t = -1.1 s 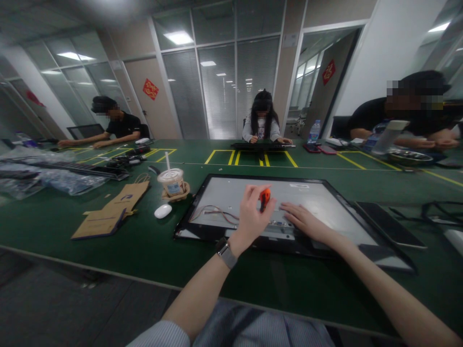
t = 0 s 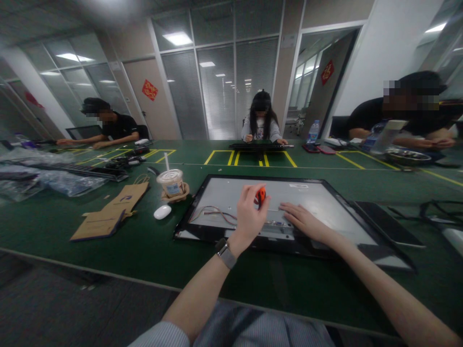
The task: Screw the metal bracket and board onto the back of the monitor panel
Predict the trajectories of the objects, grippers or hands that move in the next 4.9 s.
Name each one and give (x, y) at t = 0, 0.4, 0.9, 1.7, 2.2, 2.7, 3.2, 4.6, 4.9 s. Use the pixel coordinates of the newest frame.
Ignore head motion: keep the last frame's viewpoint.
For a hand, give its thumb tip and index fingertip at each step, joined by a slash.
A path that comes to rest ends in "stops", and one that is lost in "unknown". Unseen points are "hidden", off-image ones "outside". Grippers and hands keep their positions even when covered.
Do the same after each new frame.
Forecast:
orange and black screwdriver: (261, 198) (263, 197) (264, 197) (272, 202) (275, 204) (275, 205) (276, 204) (273, 205) (277, 203)
left hand: (268, 198)/(267, 186) (267, 198)/(268, 185) (271, 199)/(268, 187) (279, 206)/(274, 193) (281, 208)/(277, 196) (282, 208)/(278, 197) (283, 208)/(279, 196) (277, 202)/(279, 193) (275, 201)/(280, 188)

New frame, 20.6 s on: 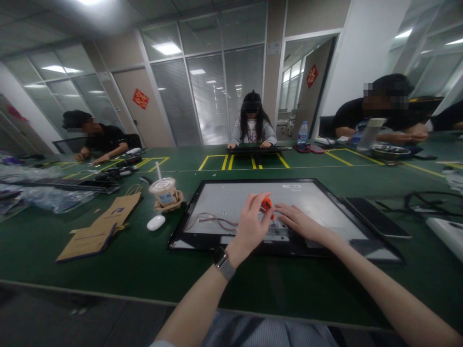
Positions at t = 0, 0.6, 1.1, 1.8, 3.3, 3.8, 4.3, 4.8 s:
orange and black screwdriver: (268, 206) (271, 206) (270, 206) (267, 206) (269, 207) (253, 197) stops
left hand: (271, 208)/(271, 194) (271, 212)/(274, 194) (270, 209)/(273, 194) (275, 211)/(271, 199) (276, 212)/(272, 196) (257, 200)/(255, 183) (256, 198)/(252, 184) (259, 200)/(257, 188)

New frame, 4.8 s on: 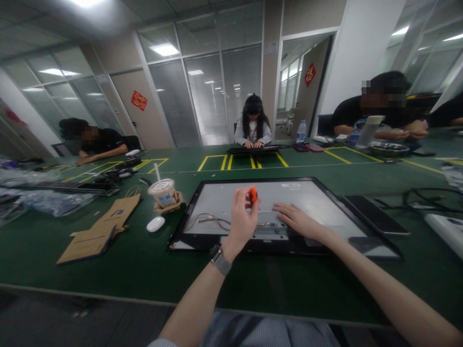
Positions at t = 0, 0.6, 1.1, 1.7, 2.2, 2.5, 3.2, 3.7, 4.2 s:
left hand: (258, 200)/(255, 187) (258, 200)/(254, 188) (258, 201)/(255, 191) (254, 195)/(256, 195) (254, 195)/(260, 190) (253, 196)/(258, 191) (255, 196)/(258, 196) stops

